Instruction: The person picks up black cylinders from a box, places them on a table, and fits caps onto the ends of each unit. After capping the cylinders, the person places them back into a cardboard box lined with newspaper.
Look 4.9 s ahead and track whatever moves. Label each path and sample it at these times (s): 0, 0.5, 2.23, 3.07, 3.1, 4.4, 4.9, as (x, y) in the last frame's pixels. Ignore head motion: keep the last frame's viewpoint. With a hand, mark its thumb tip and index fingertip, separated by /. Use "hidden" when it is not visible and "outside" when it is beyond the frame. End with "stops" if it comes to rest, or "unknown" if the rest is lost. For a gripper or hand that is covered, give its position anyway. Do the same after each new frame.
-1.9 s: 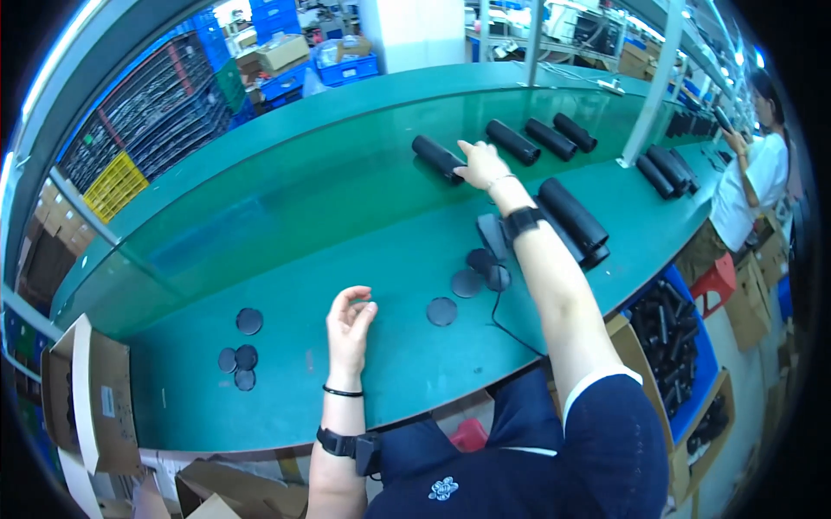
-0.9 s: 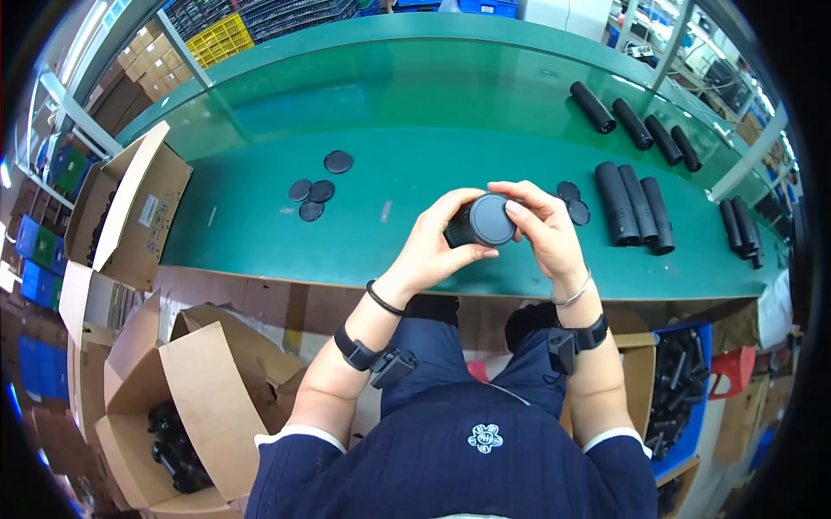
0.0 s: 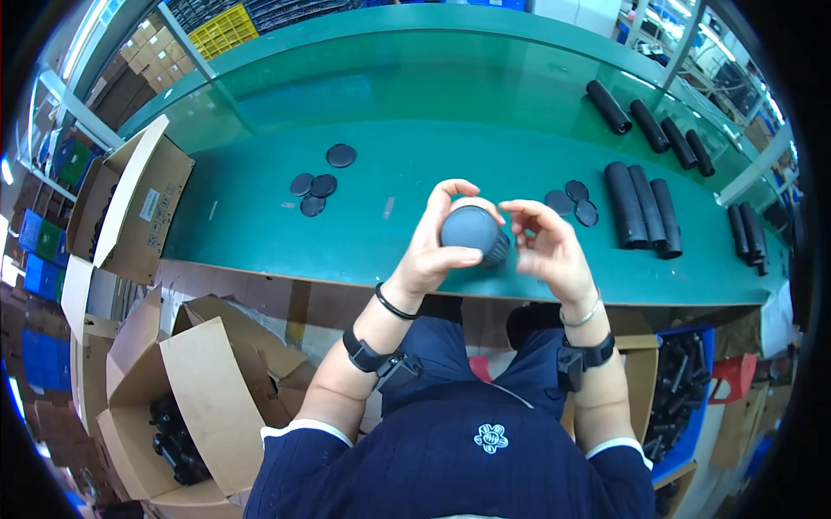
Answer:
black cylinder: (475, 236) (475, 220) (489, 205) (509, 175) (509, 173) (473, 228) (475, 232)
round black cap: (467, 231) (446, 193) (495, 197) (508, 163) (508, 162) (523, 220) (536, 237)
left hand: (479, 254)/(477, 189) (437, 194)/(463, 172) (507, 236)/(492, 166) (510, 192)/(497, 151) (512, 192)/(500, 151) (510, 247)/(507, 208) (506, 259)/(514, 222)
right hand: (511, 264)/(504, 203) (492, 262)/(500, 202) (512, 206)/(507, 162) (492, 187)/(510, 145) (492, 186)/(511, 145) (533, 227)/(522, 200) (549, 234)/(536, 221)

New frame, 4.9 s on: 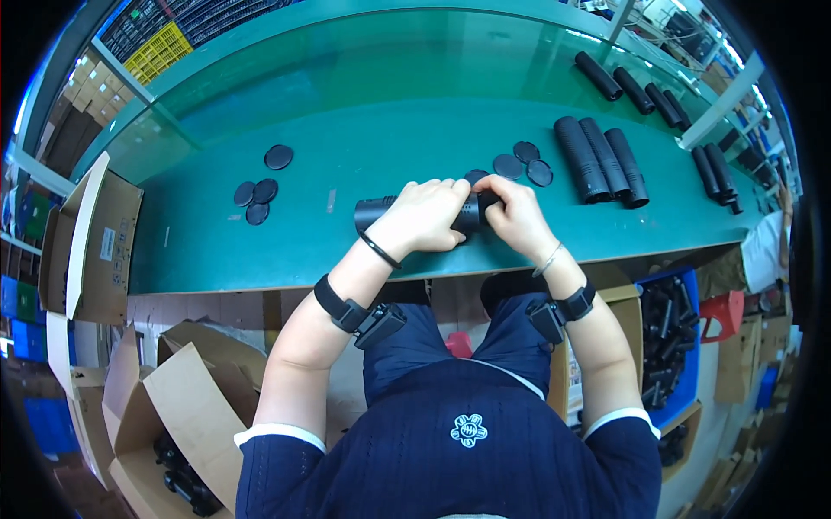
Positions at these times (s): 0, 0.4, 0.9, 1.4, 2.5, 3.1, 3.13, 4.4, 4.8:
black cylinder: (422, 213) (398, 180) (422, 227) (447, 255) (458, 222) (418, 236) (417, 236) (414, 252) (399, 214)
round black cap: (486, 208) (498, 181) hidden hidden hidden hidden hidden hidden hidden
round black cap: (476, 178) (476, 178) (471, 155) (490, 180) (512, 176) (502, 190) (502, 189) (479, 207) (465, 197)
left hand: (458, 236)/(459, 195) (427, 181)/(405, 133) (450, 240)/(458, 172) (461, 247)/(470, 175) (489, 221)/(474, 156) (514, 225)/(488, 170) (514, 223)/(487, 170) (489, 218)/(475, 165) (485, 216)/(458, 146)
right hand: (498, 202)/(483, 190) (493, 198)/(491, 164) (478, 184)/(473, 133) (509, 179)/(471, 149) (513, 209)/(505, 142) (510, 217)/(494, 172) (510, 218)/(493, 172) (485, 205)/(469, 173) (463, 185)/(453, 174)

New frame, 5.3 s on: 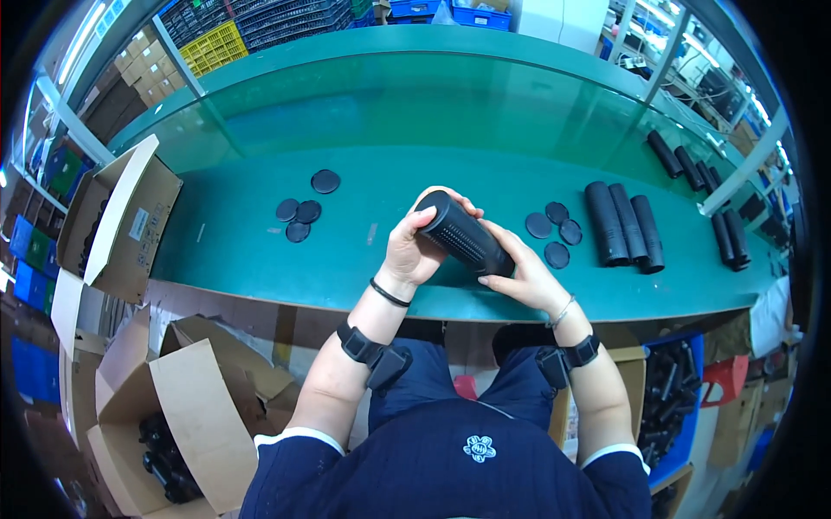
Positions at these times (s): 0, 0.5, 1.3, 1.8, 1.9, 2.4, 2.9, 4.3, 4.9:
black cylinder: (465, 235) (538, 109) (558, 116) stops
black cylinder: (605, 223) (605, 223) (596, 214) (485, 236) (482, 238) (457, 237) (498, 146) (554, 121) (554, 121)
black cylinder: (627, 222) (627, 222) (627, 222) (627, 222) (627, 222) (627, 222) (627, 222) (477, 249) (440, 243)
round black cap: (432, 209) (517, 88) hidden hidden hidden hidden hidden hidden hidden
left hand: (431, 206)/(455, 197) (429, 160)/(454, 160) (479, 201)/(483, 194) (494, 270)/(490, 209) (493, 272)/(489, 210) (467, 251)/(455, 196) (473, 198)/(431, 152) (486, 281)/(481, 222) (401, 237)/(440, 210)
right hand: (484, 284)/(484, 222) (546, 150)/(561, 126) (594, 230)/(609, 187) (524, 222)/(507, 199) (513, 225)/(497, 204) (487, 270)/(492, 203) (508, 188)/(522, 169) (501, 238)/(485, 216) (481, 289)/(474, 219)

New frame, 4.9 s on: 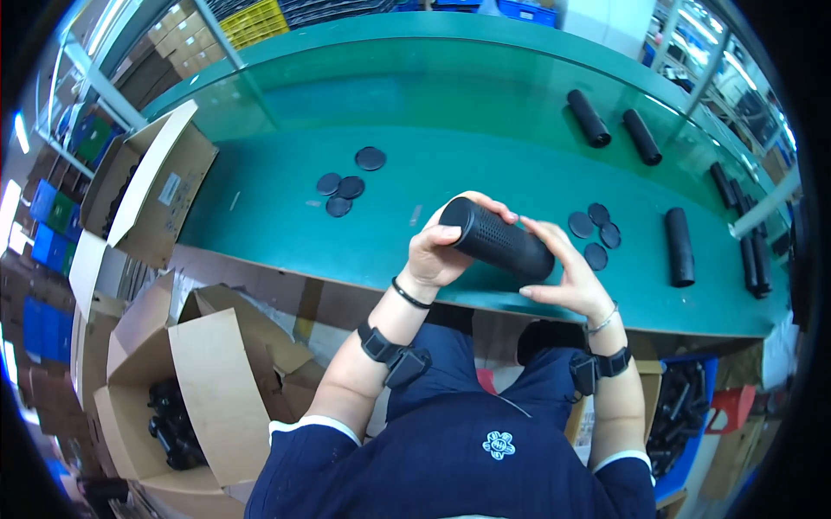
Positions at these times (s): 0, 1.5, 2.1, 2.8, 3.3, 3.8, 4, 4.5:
black cylinder: (497, 240) (585, 112) stops
black cylinder: (679, 247) (522, 238) (505, 217) (511, 221) (529, 118) (536, 104) stops
left hand: (457, 230)/(497, 205) (534, 278)/(535, 211) (532, 238)/(514, 178) (505, 241)/(506, 177) (474, 266)/(473, 230) (457, 257)/(457, 236) (477, 265)/(480, 254) (568, 378)/(576, 375)
right hand: (528, 291)/(528, 218) (576, 237)/(566, 203) (534, 207)/(518, 193) (516, 269)/(524, 212) (545, 148)/(553, 114) (600, 131)/(600, 122) (685, 347)/(683, 330) (549, 517)/(549, 517)

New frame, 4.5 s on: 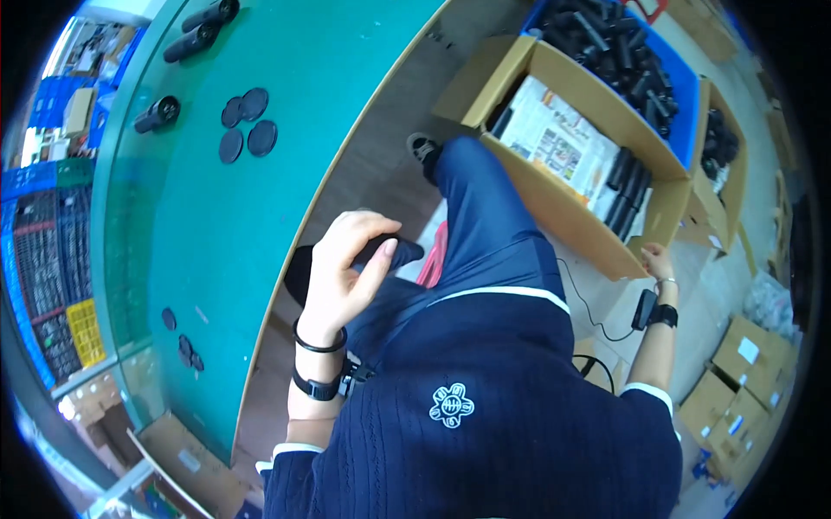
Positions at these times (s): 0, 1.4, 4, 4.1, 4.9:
bunch of black cylinders: (625, 192) (625, 192) (584, 187) (583, 190) (554, 155)
left hand: (391, 244)/(393, 230) (502, 139)/(479, 124) (583, 155)/(583, 164) (579, 157)/(580, 166) (546, 121)/(554, 133)
right hand: (642, 247)/(642, 246) (581, 237)/(584, 229) (619, 164)/(602, 167) (616, 163)/(599, 168) (579, 128)/(568, 128)

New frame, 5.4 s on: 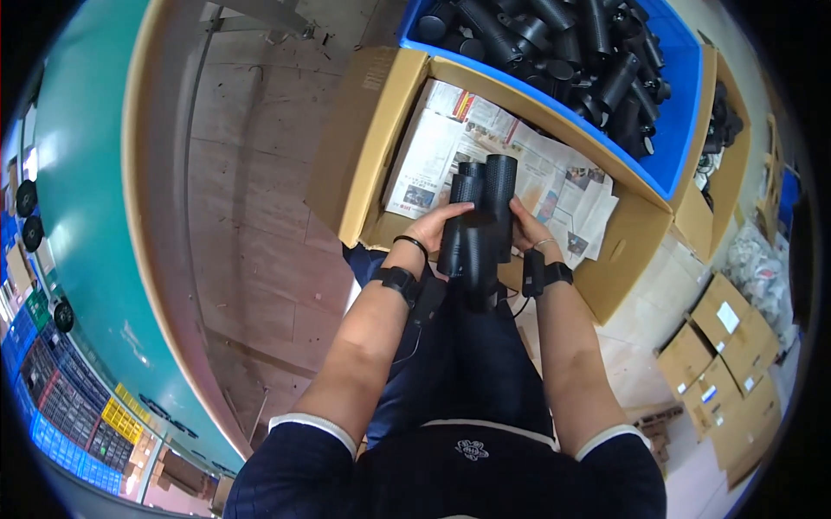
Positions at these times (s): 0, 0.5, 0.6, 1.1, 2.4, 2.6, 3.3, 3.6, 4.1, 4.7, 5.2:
bunch of black cylinders: (478, 227) (476, 232) (476, 229) (508, 280) (136, 380) (146, 381) (141, 403) (125, 403) stops
black cylinder: hidden hidden hidden hidden (83, 423) (74, 417) (74, 417) (74, 417) (74, 417) (96, 426) (174, 518)
left hand: (469, 202)/(479, 212) (465, 206)/(478, 217) (465, 206)/(478, 216) (488, 250)/(517, 261) (128, 396)/(131, 377) (133, 399)/(143, 374) (139, 407)/(155, 382) (137, 413)/(151, 393) (169, 415)/(181, 412) (176, 472)/(169, 457) (188, 517)/(161, 501)
right hand: (507, 199)/(498, 187) (505, 210)/(495, 194) (505, 211)/(494, 194) (549, 255)/(535, 222) (101, 380)/(86, 309) (110, 361)/(93, 296) (116, 414)/(89, 369) (150, 455)/(123, 417) (70, 283)/(54, 223) (106, 429)/(80, 393) (159, 502)/(157, 493)

